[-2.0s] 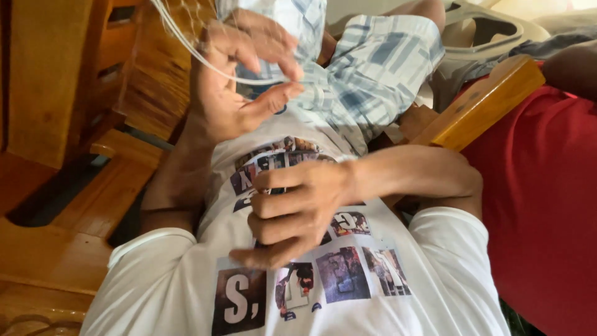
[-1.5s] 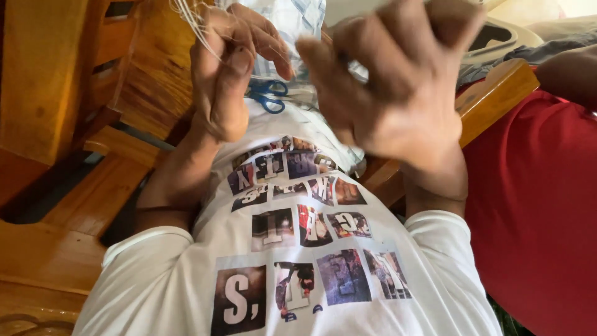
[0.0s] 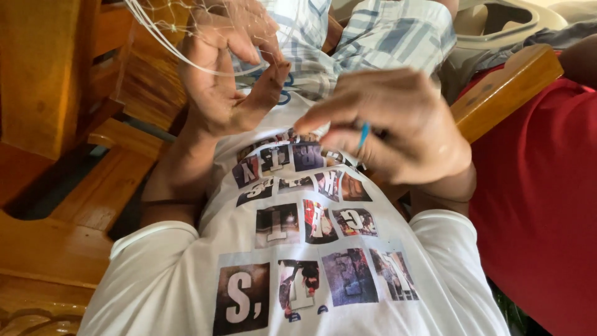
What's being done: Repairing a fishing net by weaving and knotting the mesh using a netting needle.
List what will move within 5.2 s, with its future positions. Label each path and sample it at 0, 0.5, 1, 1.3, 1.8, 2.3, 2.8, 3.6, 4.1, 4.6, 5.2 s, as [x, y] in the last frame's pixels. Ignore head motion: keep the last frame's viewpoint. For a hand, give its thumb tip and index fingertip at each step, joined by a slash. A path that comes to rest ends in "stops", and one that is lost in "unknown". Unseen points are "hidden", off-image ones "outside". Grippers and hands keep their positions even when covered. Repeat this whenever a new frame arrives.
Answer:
white fishing net: [182, 26] [181, 33] [209, 31] [205, 31] [195, 21] [176, 26] [175, 20] [179, 6] [176, 12] [188, 29] [187, 40]
blue netting needle: [364, 135] [347, 183] [312, 107] [291, 64] [307, 63] hidden hidden hidden [352, 155] [350, 71] [344, 80]
blue-handled scissors: [280, 93] [280, 93] [280, 93] [280, 93] [280, 93] [280, 93] [280, 93] [326, 146] [355, 179] [324, 101] [333, 110]
left hand: [283, 65]/[248, 57] [282, 73]/[257, 79] [266, 63]/[266, 71] [263, 63]/[261, 71] [258, 62]/[266, 65] [253, 62]/[263, 57] [255, 28]/[251, 35] [269, 30]/[251, 12] [274, 22]/[248, 10] [285, 44]/[267, 45] [282, 45]/[277, 55]
right hand: [327, 133]/[308, 134] [313, 178]/[269, 159] [336, 106]/[316, 58] [307, 58]/[315, 58] [265, 56]/[270, 39] [309, 101]/[321, 76] [292, 105]/[287, 94] [263, 84]/[260, 83] [317, 175]/[299, 164] [306, 83]/[299, 73] [301, 68]/[307, 85]

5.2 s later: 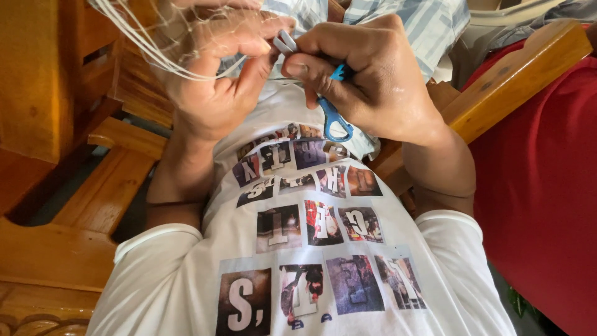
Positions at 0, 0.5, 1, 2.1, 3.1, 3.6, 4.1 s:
white fishing net: [159, 35] [162, 40] [155, 38] [169, 43] [184, 28] [189, 22] outside
blue netting needle: [338, 73] [332, 70] [346, 60] [335, 64] [290, 31] [257, 22] [221, 12]
blue-handled scissors: [326, 107] [327, 111] [328, 88] [332, 101] hidden hidden hidden
left hand: [267, 36]/[262, 48] [255, 25]/[260, 49] [271, 31]/[249, 48] [277, 27]/[262, 50] [263, 36]/[216, 10] [272, 36]/outside [248, 12]/[197, 14]
right hand: [288, 62]/[298, 79] [285, 58]/[298, 79] [298, 61]/[296, 72] [291, 52]/[300, 72] [302, 35]/[304, 17] unknown

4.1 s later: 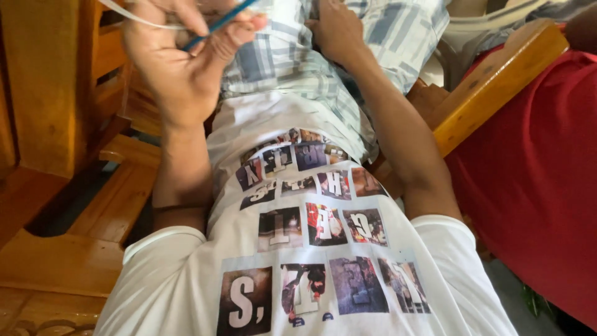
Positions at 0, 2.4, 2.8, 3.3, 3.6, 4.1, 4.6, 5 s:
white fishing net: [135, 14] [119, 22] [111, 37] [184, 14] [164, 12] [175, 16] outside outside
blue netting needle: [220, 23] hidden hidden hidden hidden hidden [176, 315] [246, 184]
left hand: [245, 22]/[199, 26] [268, 93]/[209, 72] [248, 76]/[211, 73] [283, 71]/[274, 60] [256, 63]/[253, 54] [276, 49]/[266, 27] [294, 65]/[283, 38] [254, 40]/[252, 33]
right hand: [315, 21]/[319, 10] [208, 232]/[196, 242] [206, 272]/[196, 271] outside/[209, 333] [280, 140]/[287, 147] [307, 163]/[271, 155] outside outside/[404, 322]

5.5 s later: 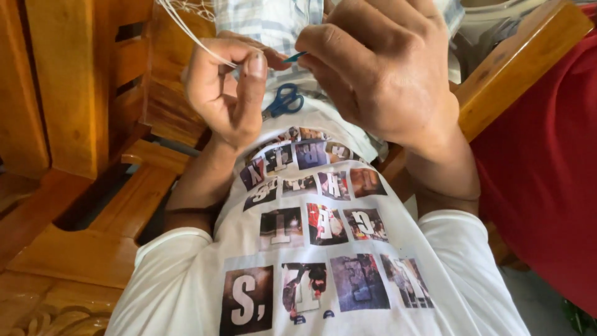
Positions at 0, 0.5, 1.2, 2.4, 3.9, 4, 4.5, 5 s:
white fishing net: [187, 17] [185, 21] [134, 12] [138, 18] [218, 26] [230, 32] [161, 19] [102, 6]
blue netting needle: [296, 58] [271, 65] [276, 41] [276, 109] [294, 152] [296, 176] [296, 181] [294, 163]
left hand: [256, 60]/[254, 59] [255, 61]/[250, 55] [238, 48]/[227, 36] [248, 29]/[218, 35] [296, 80]/[280, 67] [298, 79]/[289, 77] [253, 66]/[238, 66] [212, 65]/[190, 60]
right hand: [298, 39]/[312, 42] [279, 63]/[286, 48] [327, 50]/[313, 47] [267, 80]/[266, 68] [287, 118]/[268, 127] [283, 143]/[273, 133] [277, 124]/[266, 113] [250, 127]/[231, 112]

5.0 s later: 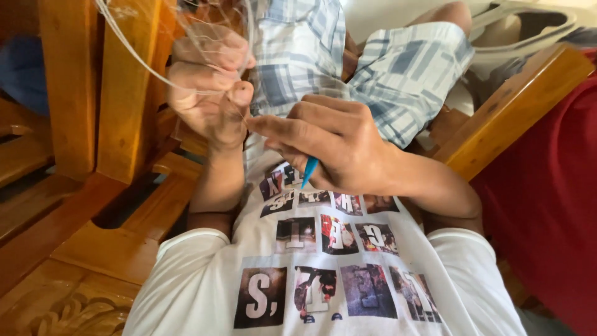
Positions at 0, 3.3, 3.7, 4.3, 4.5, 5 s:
white fishing net: [177, 39] [137, 12] [182, 13] [216, 15] [222, 12] [213, 3]
blue netting needle: [309, 170] [254, 77] [368, 1] [339, 16] stops
left hand: [250, 85]/[233, 80] [267, 54]/[267, 13] [253, 57]/[261, 46] [253, 55]/[260, 49] [256, 54]/[260, 48] [261, 32]/[266, 26]
right hand: [273, 137]/[259, 123] [232, 144]/[239, 144] [341, 22]/outside [290, 10]/[294, 25] [295, 7]/[307, 19] outside

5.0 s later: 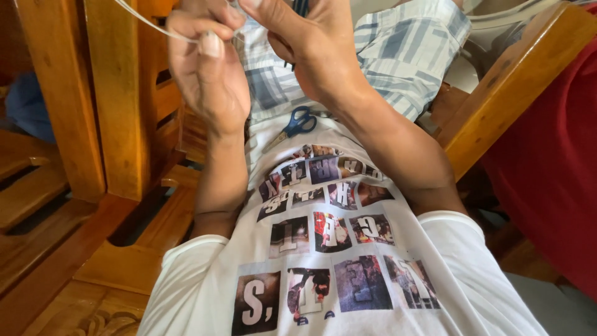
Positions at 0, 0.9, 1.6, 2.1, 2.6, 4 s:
white fishing net: [163, 21] [192, 25] [172, 29] [181, 45] [209, 36] [136, 36]
blue netting needle: [299, 11] [396, 29] [360, 145] [324, 132] [386, 57] [213, 82]
left hand: [217, 43]/[224, 34] [262, 63]/[267, 53] [285, 63]/[252, 59] [286, 84]/[262, 77] [275, 83]/[259, 64] [193, 80]/[214, 36]
right hand: [249, 2]/outside [322, 60]/[339, 37] [294, 136]/[302, 147] [288, 128]/[285, 130] [376, 66]/[350, 4] [275, 130]/[268, 123]

